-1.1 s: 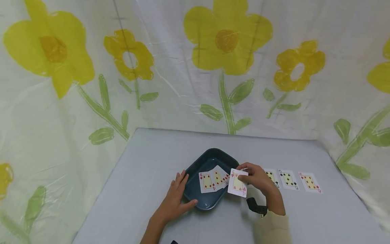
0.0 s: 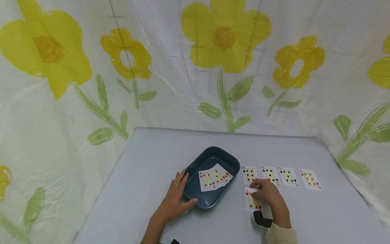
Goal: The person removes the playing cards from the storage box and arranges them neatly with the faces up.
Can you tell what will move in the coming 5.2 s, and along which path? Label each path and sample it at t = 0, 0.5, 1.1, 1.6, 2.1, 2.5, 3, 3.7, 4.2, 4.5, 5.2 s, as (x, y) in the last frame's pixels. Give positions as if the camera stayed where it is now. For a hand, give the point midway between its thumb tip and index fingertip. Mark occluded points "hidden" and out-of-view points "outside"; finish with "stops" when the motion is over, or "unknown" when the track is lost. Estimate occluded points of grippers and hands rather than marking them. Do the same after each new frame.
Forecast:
right hand: (249, 193) (250, 193) (251, 192) (237, 168) (214, 160) (203, 162) (198, 173) (202, 177) (203, 166) (204, 166) (210, 166)

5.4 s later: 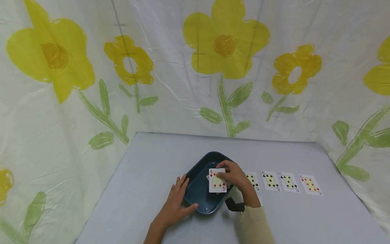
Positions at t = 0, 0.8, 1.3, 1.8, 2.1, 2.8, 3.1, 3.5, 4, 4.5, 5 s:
four of diamonds playing card: (218, 180) (250, 190) (273, 204) (276, 206) stops
right hand: (215, 172) (246, 181) (270, 193) (272, 196) (274, 194) (274, 193) (272, 190) (248, 172) (219, 163) (212, 175) (209, 176)

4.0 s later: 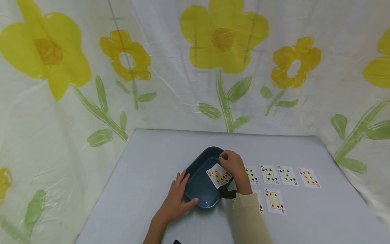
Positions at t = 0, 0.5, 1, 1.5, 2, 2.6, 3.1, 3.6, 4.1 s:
five of diamonds playing card: (217, 176) (216, 177) (214, 175) (212, 172) (211, 169) (212, 167) (213, 164) (214, 162) (226, 162)
right hand: (218, 159) (211, 171) (209, 171) (209, 171) (208, 169) (211, 163) (215, 165) (217, 161) (228, 160)

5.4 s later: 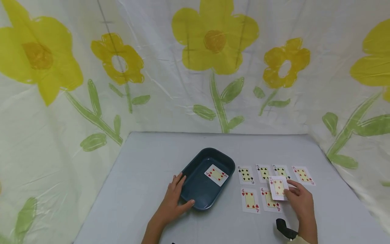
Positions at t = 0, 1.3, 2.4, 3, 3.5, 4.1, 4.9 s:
five of diamonds playing card: (279, 188) (292, 198) stops
right hand: (285, 186) (298, 198) (269, 175) (231, 161) (214, 160) (208, 172) (205, 171)

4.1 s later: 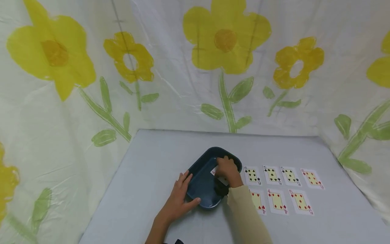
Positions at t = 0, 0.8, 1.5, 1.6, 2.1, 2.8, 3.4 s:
four of hearts playing card: (219, 174) (217, 176) (215, 178) (215, 178) (214, 178) (211, 174) (227, 171)
right hand: (214, 171) (212, 170) (211, 170) (211, 171) (211, 169) (208, 166) (227, 162)

